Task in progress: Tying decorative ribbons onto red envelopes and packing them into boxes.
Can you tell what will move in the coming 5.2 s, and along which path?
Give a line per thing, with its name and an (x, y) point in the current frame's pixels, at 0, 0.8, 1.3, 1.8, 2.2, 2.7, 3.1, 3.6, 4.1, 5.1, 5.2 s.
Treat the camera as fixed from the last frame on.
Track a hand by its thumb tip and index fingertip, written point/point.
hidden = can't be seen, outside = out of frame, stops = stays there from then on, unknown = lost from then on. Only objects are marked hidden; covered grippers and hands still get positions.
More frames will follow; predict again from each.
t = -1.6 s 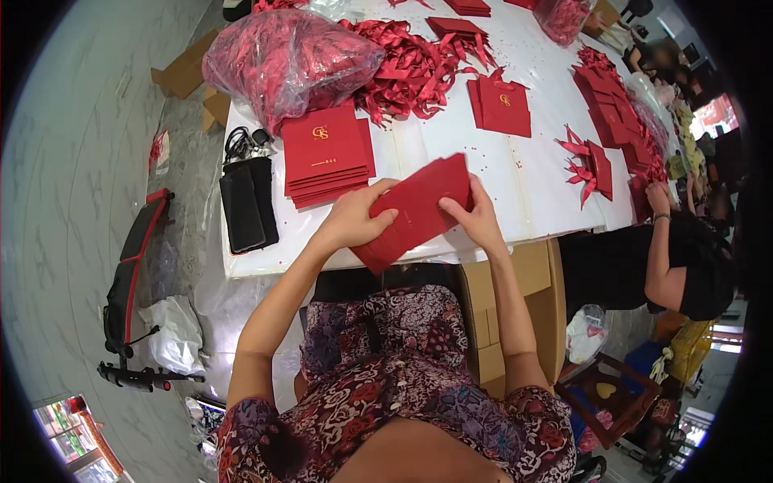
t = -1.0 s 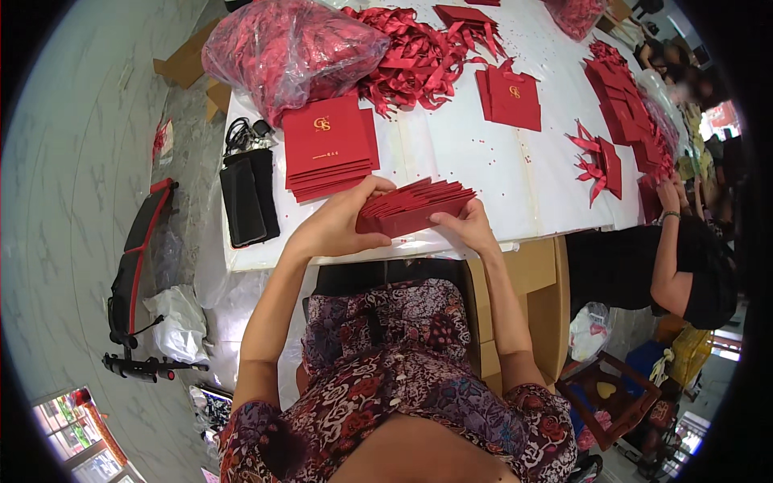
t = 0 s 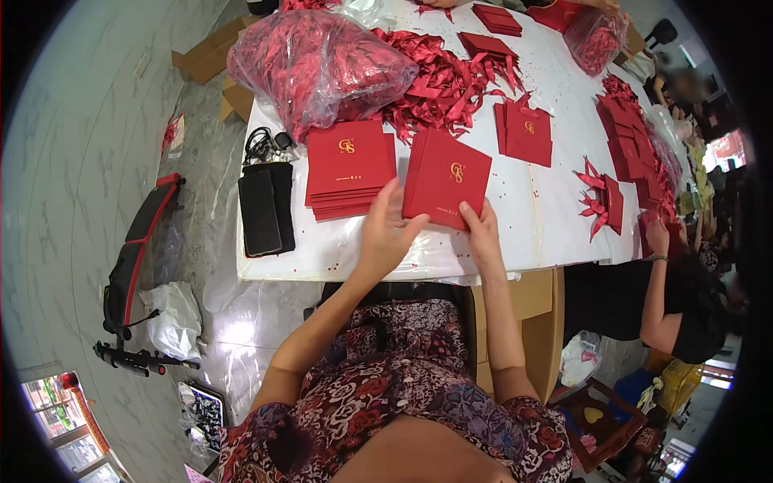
red paper bag with gold logo: hidden (431, 179) (431, 179) (427, 252) (431, 253) (432, 254) (428, 261) (429, 269) (427, 266) (418, 266) (417, 267)
red satin ribbon: hidden hidden (471, 142) (469, 183) (476, 208) (485, 292) (474, 296) (471, 294) (465, 290) (451, 253) (450, 250)
left hand: (423, 216)/(402, 183) (430, 229)/(442, 201) (425, 217)/(441, 198) (424, 293)/(438, 275) (467, 254)/(474, 242) (434, 251)/(431, 219) (435, 264)/(433, 224) (432, 245)/(434, 230) (433, 245)/(440, 232) (440, 251)/(438, 241) (438, 249)/(435, 239)
right hand: (463, 202)/(463, 190) (472, 151)/(470, 147) (487, 160)/(489, 158) (493, 226)/(489, 217) (484, 256)/(480, 247) (475, 245)/(473, 239) (450, 246)/(454, 241) (447, 242)/(451, 239) (445, 241)/(450, 237) (470, 211)/(471, 218) (473, 214)/(473, 220)

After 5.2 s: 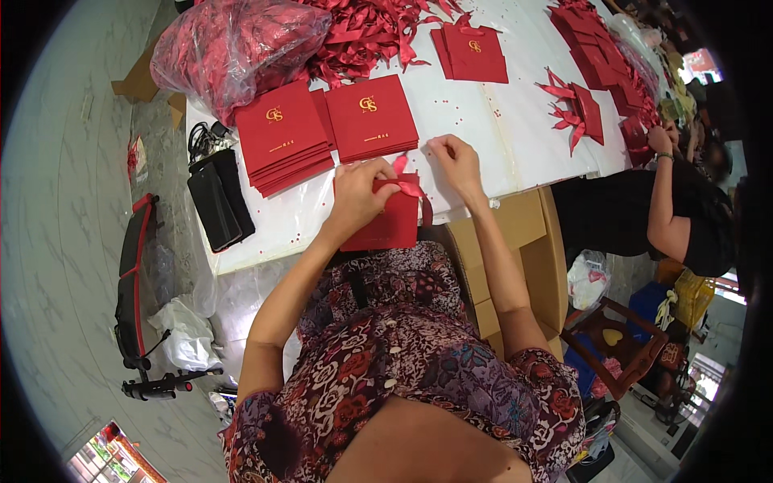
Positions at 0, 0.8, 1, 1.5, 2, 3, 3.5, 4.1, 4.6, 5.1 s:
red paper bag with gold logo: (379, 214) (378, 212) (378, 212) (376, 213) (391, 217) (393, 218) (393, 217) (395, 212) (392, 219) (391, 225)
red satin ribbon: (412, 188) (390, 184) (388, 179) (389, 203) (388, 208) (382, 211) (386, 213) (389, 214) (400, 216) (402, 221)
left hand: (399, 190)/(393, 180) (386, 167)/(398, 180) (379, 170)/(387, 175) (371, 196)/(366, 181) (374, 205)/(365, 178) (369, 202)/(370, 183) (370, 195)/(370, 186) (375, 186)/(371, 181) (383, 197)/(379, 190) (380, 203)/(379, 191)
right hand: (429, 146)/(433, 152) (394, 219)/(390, 220) (395, 209)/(391, 205) (393, 181)/(392, 178) (384, 192)/(391, 192) (382, 197)/(388, 196) (382, 200)/(388, 204) (381, 194)/(385, 199) (385, 187)/(386, 192) (384, 189)/(385, 192)

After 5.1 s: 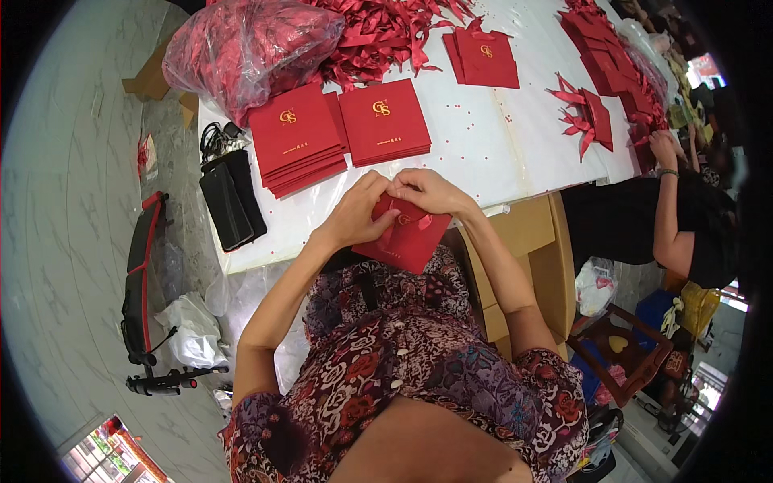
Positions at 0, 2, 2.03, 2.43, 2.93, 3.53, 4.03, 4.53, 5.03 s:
red paper bag with gold logo: (402, 228) (404, 214) (409, 210) (405, 201) (392, 216) (399, 207) stops
red satin ribbon: (413, 225) (407, 210) (414, 210) (416, 187) (423, 166) (421, 155) stops
red satin ribbon: hidden hidden hidden hidden hidden (422, 55) (427, 92) (434, 122) (473, 222)
left hand: (392, 205)/(392, 194) (405, 183)/(405, 170) (404, 184)/(402, 165) (403, 215)/(393, 188) (392, 246)/(409, 209) (410, 244)/(419, 201) (426, 213)/(421, 175) (428, 178)/(434, 183) (414, 193)/(412, 168)
right hand: (396, 192)/(397, 195) (427, 167)/(423, 164) (432, 162)/(428, 160) (447, 143)/(438, 143) (428, 139)/(435, 138) (419, 75)/(432, 75) (453, 132)/(451, 125) (437, 185)/(436, 179) (502, 208)/(497, 207)

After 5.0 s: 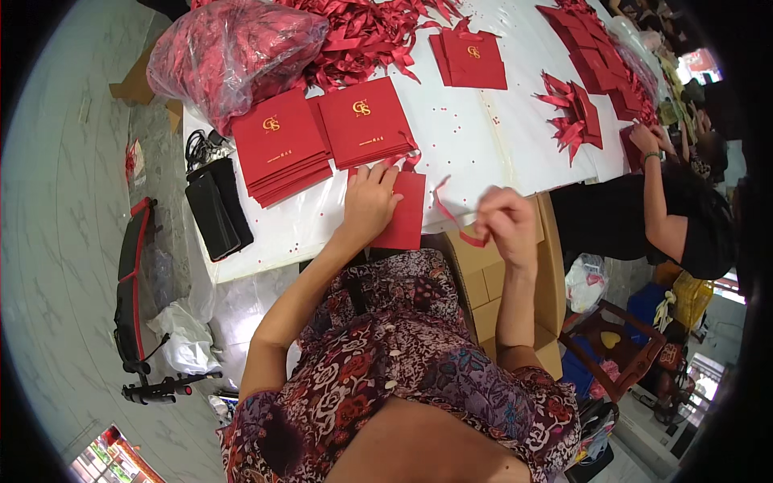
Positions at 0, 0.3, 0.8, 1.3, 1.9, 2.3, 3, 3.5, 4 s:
red satin ribbon: (459, 226) (427, 220) (428, 224) (436, 217) (424, 205) (420, 202) (397, 189) (392, 192) (396, 187)
left hand: (400, 196)/(397, 172) (400, 197)/(399, 171) (398, 192)/(398, 182) (398, 202)/(407, 195) (411, 201)/(406, 192) (395, 184)/(389, 176) (383, 199)/(391, 195) (382, 201)/(393, 197) (362, 212)/(349, 182)
right hand: (488, 212)/(483, 211) (412, 188)/(414, 183) (410, 188)/(416, 189) (416, 193)/(417, 196) (422, 157)/(422, 165) (420, 224)/(435, 221) (420, 189)/(428, 183) (384, 223)/(382, 213) (394, 202)/(398, 197)

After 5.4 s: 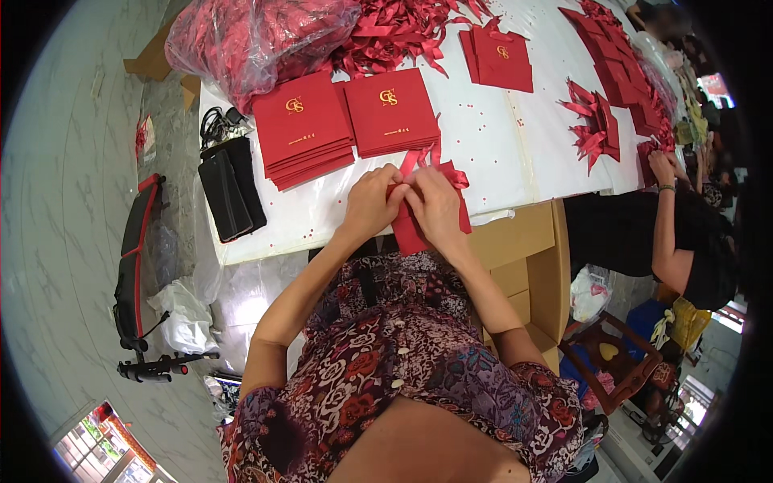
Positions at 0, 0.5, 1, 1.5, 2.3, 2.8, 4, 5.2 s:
red paper bag with gold logo: (426, 208) (414, 220) (417, 220) (416, 224) (430, 209) (434, 232) (502, 69) (506, 72)
red satin ribbon: (419, 157) (419, 157) (419, 157) (437, 178) (459, 170) (467, 178) (513, 39) (513, 39)
red satin ribbon: (453, 179) (438, 220) (425, 218) (426, 216) (443, 201) (447, 177) (502, 38) (502, 38)
left hand: (400, 187)/(398, 180) (406, 198)/(406, 190) (403, 200)/(403, 195) (414, 167)/(401, 158) (420, 195)/(417, 176) (424, 225)/(414, 190) (391, 153)/(401, 126) (445, 166)/(447, 172)
right hand: (403, 189)/(410, 184) (412, 185)/(410, 192) (429, 147)/(430, 154) (430, 164)/(437, 165) (460, 148)/(452, 151) (460, 137)/(456, 134) (491, 86)/(494, 81) (448, 179)/(448, 170)

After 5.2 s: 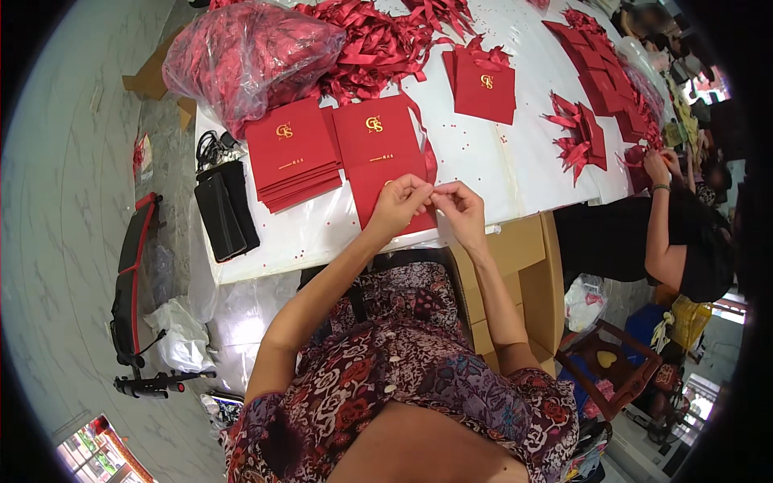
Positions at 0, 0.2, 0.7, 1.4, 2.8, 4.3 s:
red paper bag with gold logo: (393, 197) (393, 197) (393, 199) (402, 216) (392, 228) (385, 231)
red satin ribbon: (426, 145) (429, 165) (437, 228) (462, 219) (465, 227) (463, 215)
left hand: (428, 186)/(430, 192) (434, 191)/(438, 196) (402, 189)/(393, 160) (401, 192)/(400, 173) (395, 201)/(400, 191) (403, 202)/(402, 194)
right hand: (432, 198)/(432, 190) (448, 193)/(448, 187) (420, 190)/(417, 179) (415, 186)/(419, 183) (411, 199)/(415, 200) (411, 206)/(414, 203)

